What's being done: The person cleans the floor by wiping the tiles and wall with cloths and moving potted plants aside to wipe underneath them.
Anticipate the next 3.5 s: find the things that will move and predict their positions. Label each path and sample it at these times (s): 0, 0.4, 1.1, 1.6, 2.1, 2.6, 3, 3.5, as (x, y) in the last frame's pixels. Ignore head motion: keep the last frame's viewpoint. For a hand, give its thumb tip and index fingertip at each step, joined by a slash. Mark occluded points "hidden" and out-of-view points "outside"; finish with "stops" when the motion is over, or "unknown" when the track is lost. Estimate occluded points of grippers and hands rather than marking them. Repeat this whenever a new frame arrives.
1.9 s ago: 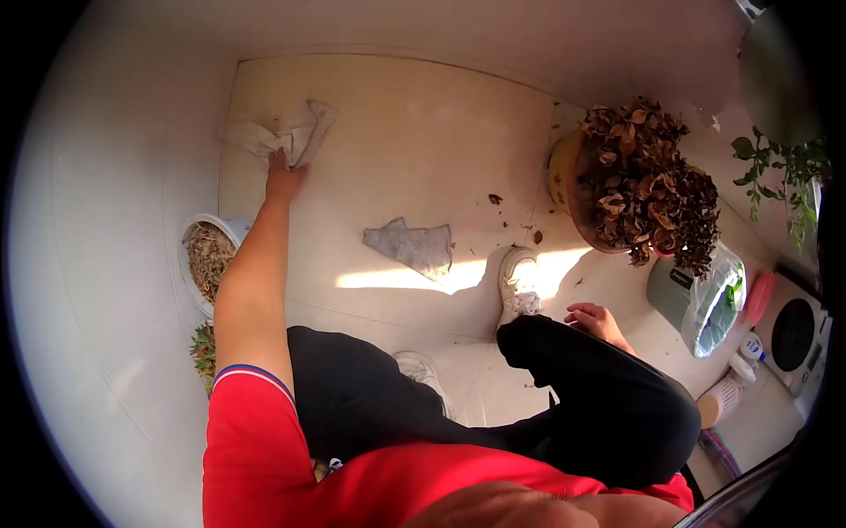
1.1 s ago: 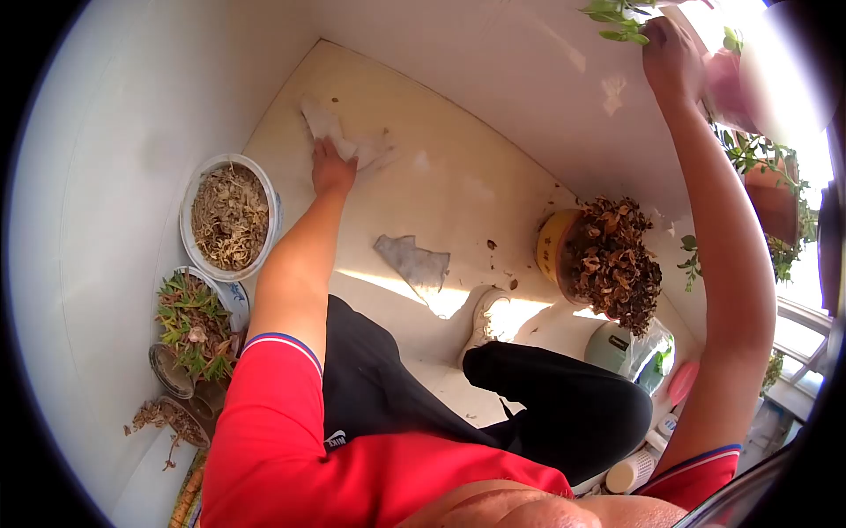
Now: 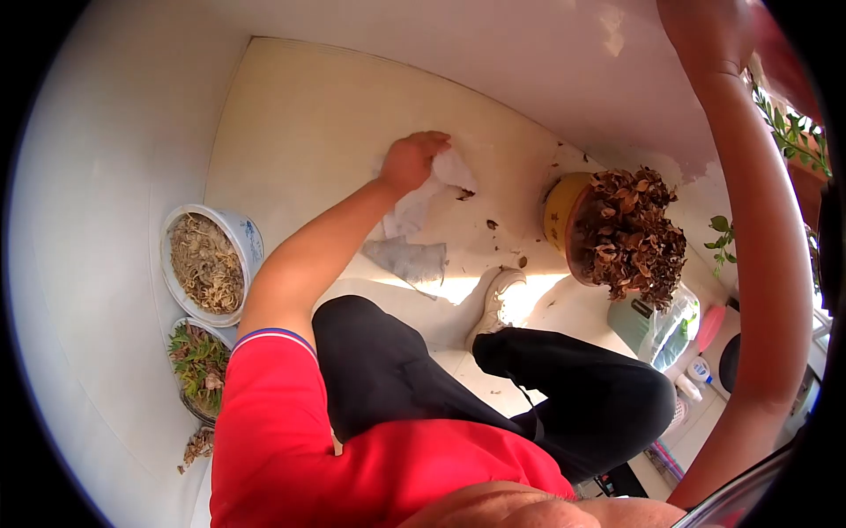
white cloth: (430, 182) (263, 112) (284, 76) (429, 151) (251, 90) (302, 57) (256, 53) (256, 55)
left hand: (425, 156)/(447, 148) (235, 102)/(220, 88) (280, 89)/(267, 68) (401, 139)/(418, 123) (263, 119)/(250, 106) (319, 85)/(308, 65) (284, 71)/(257, 59) (282, 74)/(256, 59)

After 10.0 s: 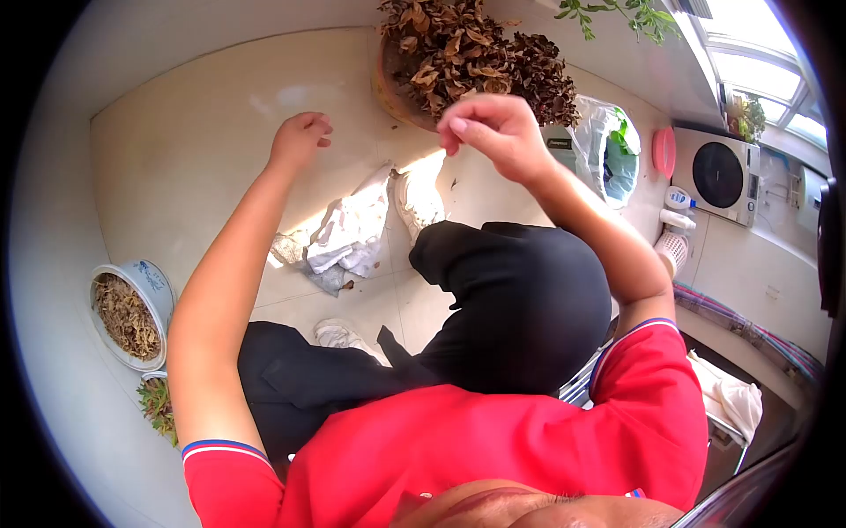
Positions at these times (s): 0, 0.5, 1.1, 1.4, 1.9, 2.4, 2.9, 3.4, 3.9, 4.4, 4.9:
large yellow pot with dried plant: (434, 59) (438, 73) (435, 75) (425, 80) (316, 98) (199, 154) (305, 112) (416, 84) (278, 148) (265, 231) (279, 239)
left hand: (328, 121)/(327, 121) (390, 64)/(386, 67) (400, 70)/(400, 74) (386, 80)/(386, 84) (259, 159)/(261, 140) (188, 215)/(192, 203) (264, 167)/(268, 153) (352, 109)/(357, 105) (252, 218)/(249, 201) (267, 303)/(253, 290) (274, 302)/(268, 289)
right hand: (459, 115)/(445, 121) (497, 114)/(485, 108) (476, 117)/(463, 100) (472, 119)/(459, 106) (402, 121)/(388, 118) (274, 103)/(271, 108) (394, 102)/(382, 100) (476, 111)/(464, 99) (362, 141)/(354, 145) (332, 204)/(324, 208) (342, 211)/(333, 214)

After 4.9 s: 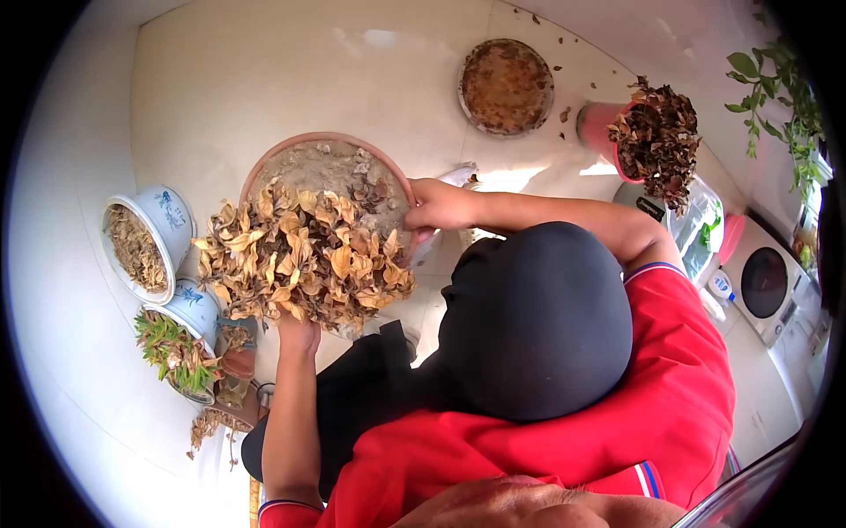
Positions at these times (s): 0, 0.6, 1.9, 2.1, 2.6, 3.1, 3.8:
large yellow pot with dried plant: (321, 227) (320, 233) (269, 262) (272, 263) (241, 275) (287, 251) (274, 247)
round brown pot saucer: (505, 87) (507, 85) (186, 52) (189, 53) (184, 62) (179, 78) (179, 78)
left hand: (298, 288)/(296, 267) (297, 285)/(302, 270) (310, 281)/(300, 263) (317, 286)/(309, 270) (312, 290)/(307, 273) (330, 291)/(318, 272) (316, 285)/(329, 275)
right hand: (404, 222)/(393, 216) (453, 118)/(469, 103) (192, 87)/(190, 90) (186, 92)/(193, 88) (186, 92)/(195, 84) (224, 61)/(236, 56) (364, 172)/(341, 159)

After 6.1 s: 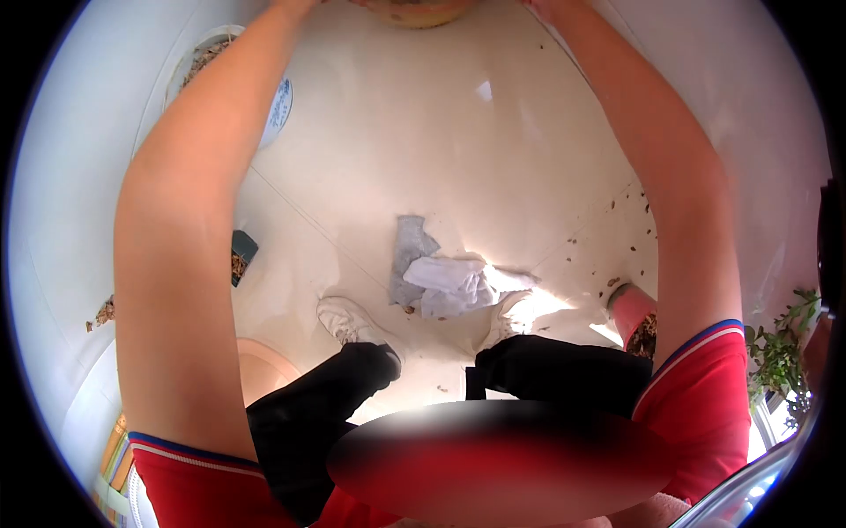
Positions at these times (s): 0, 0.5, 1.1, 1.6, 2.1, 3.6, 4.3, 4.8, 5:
large yellow pot with dried plant: (416, 7) outside outside outside stops
small pink pot with dried plant: (637, 321) (637, 321) (637, 321) (637, 321) (637, 321) (664, 375) (638, 284) (551, 39) (528, 23)
left hand: outside (346, 37)/(339, 38) (275, 377)/(276, 321) (494, 246)/(493, 226) (532, 280)/(524, 262) (512, 248)/(502, 236) (491, 274)/(485, 252) (391, 366)/(401, 323) (352, 374)/(360, 329)
right hand: outside outside outside (559, 311)/(552, 310) (601, 355)/(596, 346) (624, 367)/(624, 355) (635, 297)/(605, 294) (566, 100)/(547, 100) (542, 72)/(527, 72)

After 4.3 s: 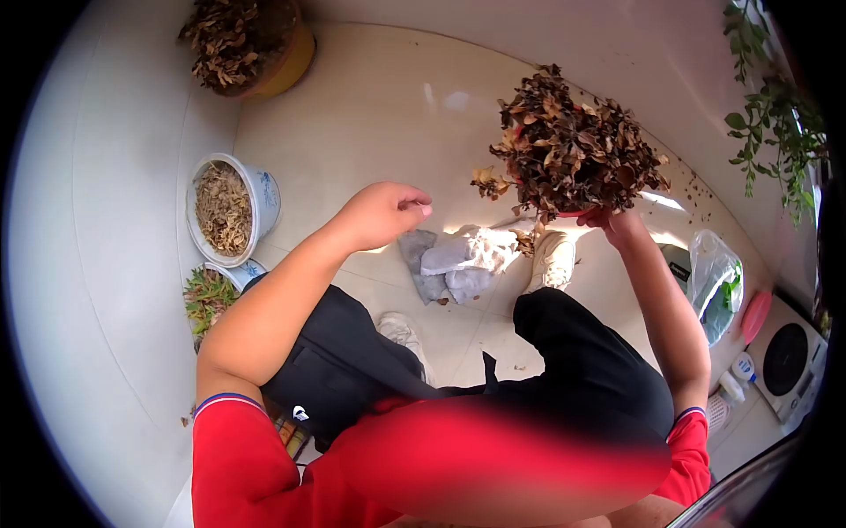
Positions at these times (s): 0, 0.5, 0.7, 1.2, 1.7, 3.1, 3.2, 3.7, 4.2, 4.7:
white cloth: (473, 256) (473, 256) (473, 256) (473, 256) (473, 256) (473, 256) (473, 256) (475, 255) (605, 231) (397, 154)
gray rag: (422, 264) (422, 264) (422, 264) (422, 264) (422, 264) (422, 264) (422, 264) (419, 260) (604, 279) (355, 217)
small pink pot with dried plant: (571, 152) (383, 42) (369, 43) (361, 32) (358, 39) stops
green trash bin with plastic liner: (703, 285) (703, 285) hidden hidden hidden (705, 303) (700, 319) (678, 365) stops
left hand: (426, 213)/(425, 204) (351, 291)/(355, 264) (331, 309)/(332, 280) (334, 315)/(331, 284) (355, 300)/(353, 272) (495, 267)/(490, 247) (488, 254)/(480, 237) (448, 280)/(430, 260) (609, 266)/(598, 261) (350, 200)/(351, 188)
right hand: (606, 174)/(581, 190) (429, 69)/(418, 79) (404, 65)/(397, 72) (385, 52)/(379, 61) (403, 126)/(408, 131) (699, 308)/(715, 302) (697, 327)/(711, 323) (679, 344)/(701, 339) (647, 272)/(664, 257) (626, 252)/(634, 235)

